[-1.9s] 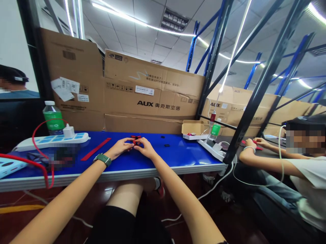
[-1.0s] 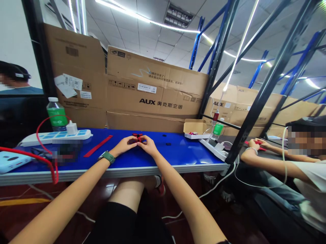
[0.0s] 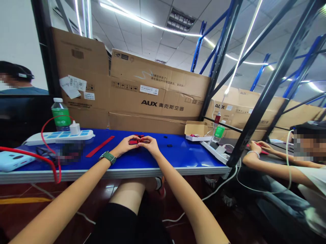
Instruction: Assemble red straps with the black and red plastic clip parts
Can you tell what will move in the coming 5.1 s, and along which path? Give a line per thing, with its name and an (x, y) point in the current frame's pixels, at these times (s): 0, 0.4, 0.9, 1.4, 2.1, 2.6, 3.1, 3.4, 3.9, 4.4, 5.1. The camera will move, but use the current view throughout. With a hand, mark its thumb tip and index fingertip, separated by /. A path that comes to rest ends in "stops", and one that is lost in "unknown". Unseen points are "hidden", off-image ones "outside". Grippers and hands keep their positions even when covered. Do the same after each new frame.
red strap with clips: (137, 142) (138, 139) (140, 135) (142, 137) stops
left hand: (140, 146)/(140, 140) (141, 142)/(141, 137) (143, 136)/(143, 135) (143, 135)/(141, 136) (142, 136)/(141, 136) (142, 136)/(141, 137) (143, 139)/(143, 138) (142, 138)/(143, 137) (141, 139)/(143, 139) (139, 138)/(140, 138) (142, 137)/(140, 137)
right hand: (138, 144)/(142, 140) (140, 139)/(144, 139) (143, 134)/(144, 135) (143, 134)/(145, 132) (143, 136)/(141, 135) (142, 137)/(142, 137) (144, 138)/(144, 138) (144, 137)/(145, 137) (144, 138)/(143, 139) (141, 141)/(139, 139) (144, 137)/(142, 137)

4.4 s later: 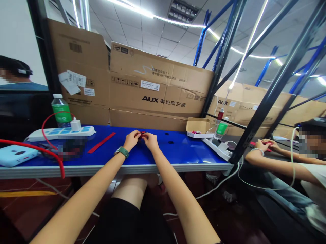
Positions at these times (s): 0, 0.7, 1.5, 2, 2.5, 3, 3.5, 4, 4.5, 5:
right hand: (143, 138)/(140, 136) (145, 134)/(143, 133) (145, 133)/(143, 133) (145, 133)/(145, 134) (146, 133)/(148, 133) (145, 133)/(145, 134) (144, 134)/(144, 133) (145, 132)/(147, 132) (145, 135)/(147, 134) (147, 133)/(150, 133)

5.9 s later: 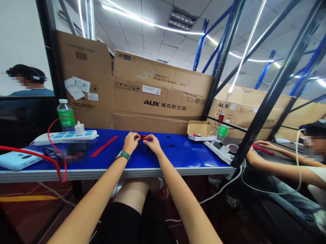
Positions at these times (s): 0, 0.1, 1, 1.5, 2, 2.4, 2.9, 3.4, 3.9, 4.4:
red strap with clips: (144, 138) (145, 139) (154, 139) (151, 138) stops
red strap: (104, 146) (104, 146) (106, 147) (137, 148) (145, 148) (150, 150) (151, 150) (151, 150) (150, 150) (155, 147)
black plastic clip: (168, 137) (168, 137) (168, 137) (168, 137) (168, 137) (162, 137) (152, 136) (142, 136) (134, 138) (139, 138)
left hand: (139, 138)/(140, 138) (136, 140)/(138, 138) (127, 143)/(122, 141) (142, 147)/(147, 148) (142, 148)/(146, 147) (150, 151)/(151, 149) (145, 141)/(148, 141) (143, 140)/(144, 133) (135, 139)/(134, 137) (138, 137)/(138, 138)
right hand: (143, 142)/(146, 140) (144, 144)/(146, 142) (156, 143)/(155, 138) (162, 139)/(162, 136) (170, 144)/(170, 143) (172, 139)/(169, 139) (167, 139)/(165, 138) (146, 136)/(146, 132) (141, 153)/(140, 150) (144, 143)/(142, 143)

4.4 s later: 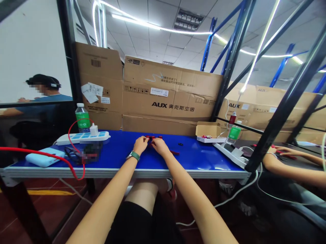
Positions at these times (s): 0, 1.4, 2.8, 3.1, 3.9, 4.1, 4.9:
red strap: (164, 148) (158, 145) (152, 150) (152, 151) (152, 151) (153, 150) (152, 140)
right hand: (153, 144)/(151, 144) (154, 138)/(154, 141) (154, 139)/(153, 139) (153, 140)/(153, 140) (153, 138)/(153, 138) (155, 139)/(156, 137) (153, 141)/(153, 137)

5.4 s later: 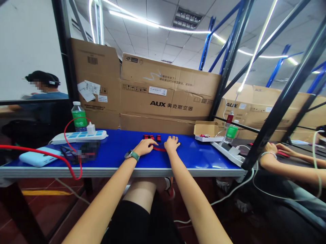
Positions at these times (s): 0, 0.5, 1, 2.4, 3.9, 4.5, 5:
red strap: (157, 148) (152, 148) (139, 147) (143, 143) (156, 144) (152, 139) (152, 138)
black plastic clip: (173, 142) (166, 140) (159, 138) (152, 138) hidden hidden hidden
left hand: (151, 146)/(158, 146) (156, 149)/(158, 151) (155, 149)/(155, 148) (151, 139)/(150, 140) (151, 147)/(152, 143) (150, 139)/(151, 138) (150, 137)/(151, 137)
right hand: (167, 141)/(167, 137) (166, 143)/(164, 140) (158, 139)/(158, 134) (152, 139)/(153, 139) (167, 136)/(167, 136) (156, 139)/(154, 139) (154, 139)/(151, 139)

